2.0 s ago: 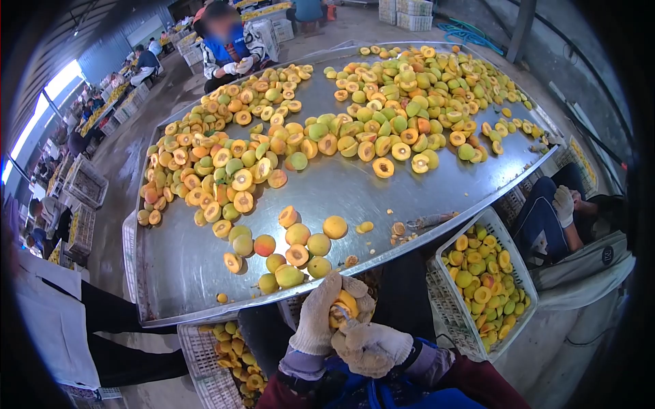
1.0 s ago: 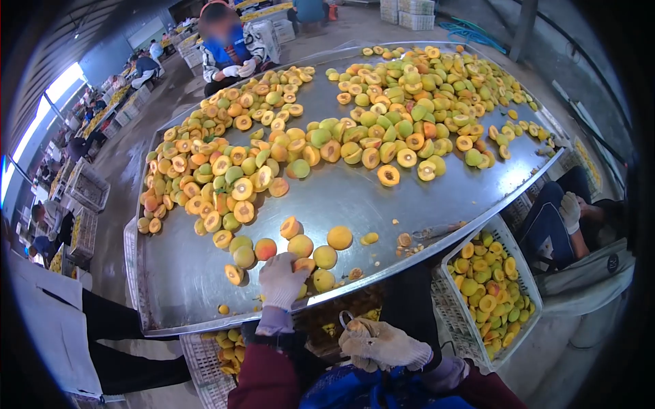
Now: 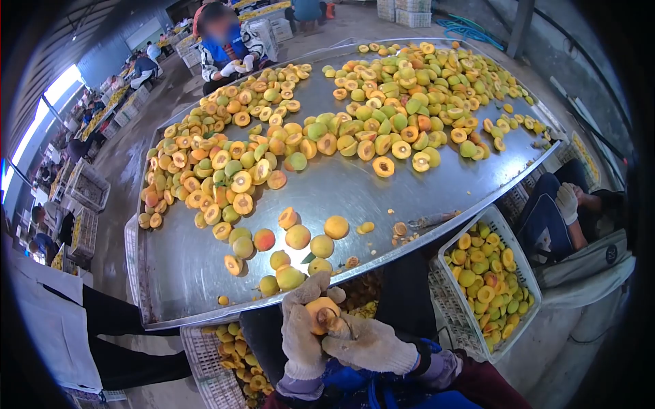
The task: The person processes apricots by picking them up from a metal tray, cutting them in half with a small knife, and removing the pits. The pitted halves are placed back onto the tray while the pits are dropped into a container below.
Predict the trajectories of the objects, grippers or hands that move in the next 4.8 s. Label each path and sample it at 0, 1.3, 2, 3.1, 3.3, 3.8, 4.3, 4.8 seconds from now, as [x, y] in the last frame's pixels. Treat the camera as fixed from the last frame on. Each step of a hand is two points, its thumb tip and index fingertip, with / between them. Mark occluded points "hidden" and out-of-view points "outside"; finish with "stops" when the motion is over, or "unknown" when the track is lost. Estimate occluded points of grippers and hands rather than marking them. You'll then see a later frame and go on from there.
small pitting knife: [339, 326] [337, 329] [347, 327] [347, 346] [337, 339] [338, 323] [325, 322] [326, 313]
orange apricot half: [321, 314] [319, 320] [332, 314] [354, 332] [335, 325] [245, 325] [295, 312] hidden
left hand: [293, 309]/[316, 284] [278, 291]/[330, 293] [317, 319]/[328, 287] [343, 324]/[360, 311] [311, 297]/[346, 298] [217, 309]/[245, 302] [269, 314]/[277, 291] [291, 267]/[281, 251]
right hand: [322, 345]/[331, 338] [331, 350]/[336, 335] [340, 347]/[344, 345] [362, 365]/[349, 377] [343, 358]/[347, 369] [338, 349]/[342, 355] [310, 338]/[312, 326] [323, 334]/[323, 312]

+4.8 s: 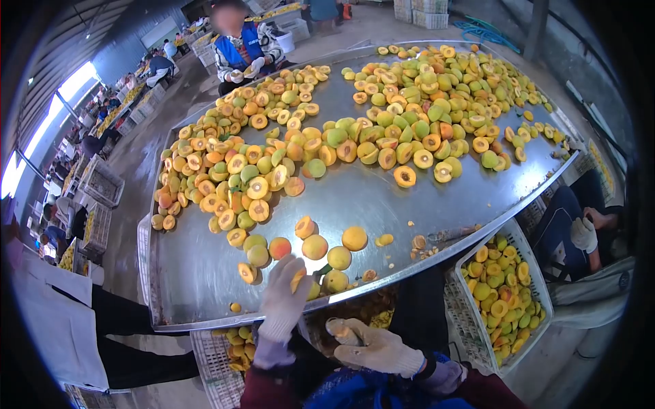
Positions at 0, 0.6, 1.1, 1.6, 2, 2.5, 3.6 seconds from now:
small pitting knife: [341, 330] [358, 315] [362, 334] [365, 335] [374, 340] [378, 344] [381, 345]
yellow-orange apricot half: [314, 246] [327, 290] [353, 315] [358, 322] [366, 321] [382, 327] [394, 328]
orange apricot half with pit: [305, 227] [292, 205] [292, 212] stops
left hand: [307, 281]/[298, 264] [301, 276]/[326, 265] [335, 317]/[350, 296] [335, 318]/[353, 295] [365, 323]/[363, 302] [386, 326]/[386, 309] [379, 321]/[395, 311]
right hand: [337, 353]/[338, 328] [349, 332]/[357, 319] [351, 353]/[356, 336] [351, 358]/[356, 341] [359, 356]/[361, 359] [373, 363]/[375, 374] [395, 363]/[379, 372]

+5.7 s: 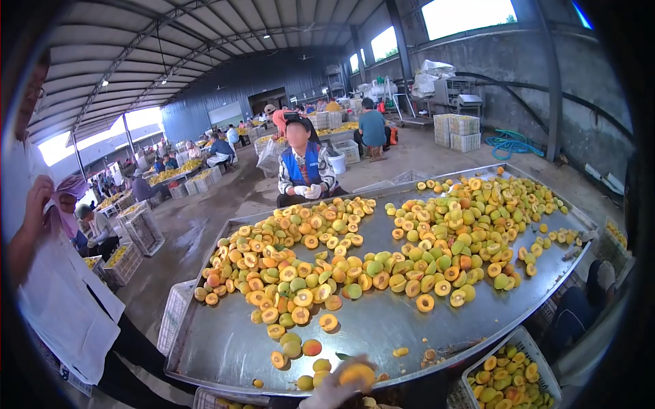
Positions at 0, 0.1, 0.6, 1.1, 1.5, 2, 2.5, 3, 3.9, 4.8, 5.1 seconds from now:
small pitting knife: hidden hidden hidden outside outside outside outside outside outside [382, 402] [378, 402]
golden apricot half: hidden [374, 401] [346, 392] [336, 396] [351, 405] [363, 403] [361, 403] [368, 408] [335, 402] hidden hidden
yellow-green apricot half: [360, 363] [360, 363] [360, 363] [360, 363] [360, 363] [360, 363] [360, 363] [360, 363] [360, 363] [358, 378] [359, 398]

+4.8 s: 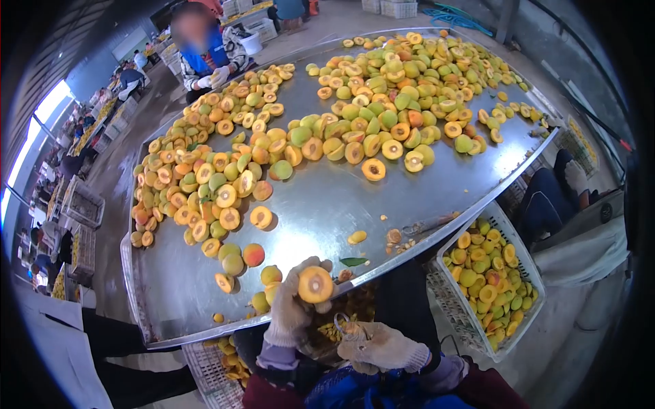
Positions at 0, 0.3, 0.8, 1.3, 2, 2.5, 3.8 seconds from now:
small pitting knife: [349, 328] [343, 332] [343, 348] [361, 355] [355, 355] [347, 344] [334, 345]
yellow-green apricot half: [315, 284] [323, 318] [329, 339] [342, 341] [361, 344] hidden hidden
small yellow-green apricot half: [271, 275] [271, 275] [271, 275] [271, 275] [271, 275] [271, 275] [305, 330]
left hand: [294, 274]/[314, 262] [295, 310]/[322, 288] [315, 334]/[324, 310] [354, 328]/[354, 316] [326, 319]/[358, 319] [230, 334]/[230, 334] [299, 330]/[306, 304]
right hand: [342, 349]/[348, 353] [329, 355]/[337, 344] [334, 371]/[334, 362] [348, 377]/[356, 383] [363, 385]/[351, 390] [349, 374]/[344, 374] [324, 357]/[324, 355]

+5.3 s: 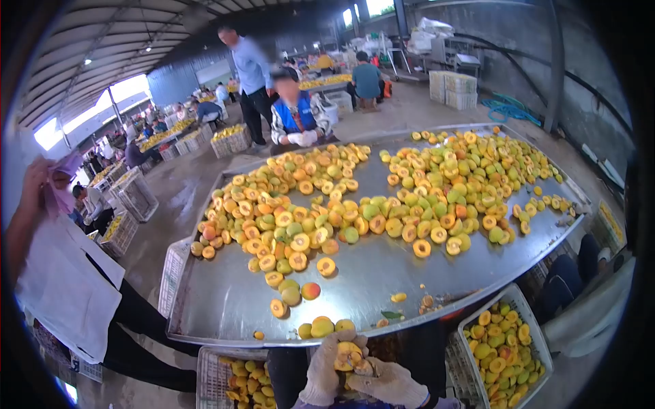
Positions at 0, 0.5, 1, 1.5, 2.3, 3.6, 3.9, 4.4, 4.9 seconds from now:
small yellow-green apricot half: [347, 356] [346, 358] [361, 356] hidden hidden hidden hidden hidden hidden
yellow-orange apricot half: [278, 308] [278, 308] [278, 308] [278, 308] [278, 305] [336, 352] [339, 357] [360, 362] hidden
left hand: [333, 338]/[351, 335] [323, 346]/[348, 341] [348, 340]/[362, 341] [376, 357]/[381, 350] [279, 310]/[264, 298] [314, 337]/[333, 326] [318, 343]/[332, 328] [358, 357]/[362, 347] [387, 355]/[382, 339]
right hand: [351, 380]/[358, 374] [344, 387]/[351, 376] [351, 387]/[353, 393] [375, 389]/[373, 400] [344, 385]/[357, 390] [337, 383]/[347, 371] [338, 384]/[348, 373] [354, 393]/[356, 403] [368, 391]/[365, 401]

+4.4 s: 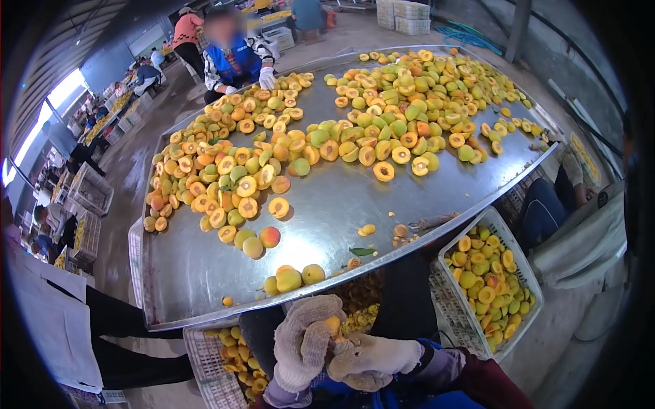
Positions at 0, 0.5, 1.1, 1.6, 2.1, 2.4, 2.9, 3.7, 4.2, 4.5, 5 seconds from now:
small pitting knife: [341, 346] hidden hidden [342, 337] [339, 320] [333, 322] [335, 318] [335, 323] [338, 327] stops
yellow-orange apricot half: [332, 326] hidden hidden [346, 324] hidden hidden hidden hidden hidden hidden hidden
large yellow-green apricot half: [289, 280] [289, 280] [289, 280] [289, 280] [289, 280] [289, 276] [255, 257] [315, 308] [323, 316] stops
small orange apricot half: [285, 269] [285, 269] [285, 269] [285, 269] [285, 269] [280, 265] [272, 257] stops
left hand: [326, 325]/[330, 309] [362, 318]/[352, 298] [363, 308]/[356, 292] [316, 311]/[341, 298] [232, 309]/[228, 308] [287, 277]/[279, 267] [262, 257]/[259, 246] [277, 287]/[324, 289] [290, 318]/[325, 294] [295, 322]/[325, 299] [306, 335]/[314, 294]
right hand: [334, 368]/[340, 377] [350, 362]/[350, 372] [357, 350]/[352, 365] [350, 358]/[350, 370] [338, 343]/[347, 350] [326, 338]/[337, 345] [329, 335]/[339, 338] [327, 344]/[335, 324] [330, 348]/[339, 331] [329, 350]/[336, 337] [332, 350]/[337, 353]

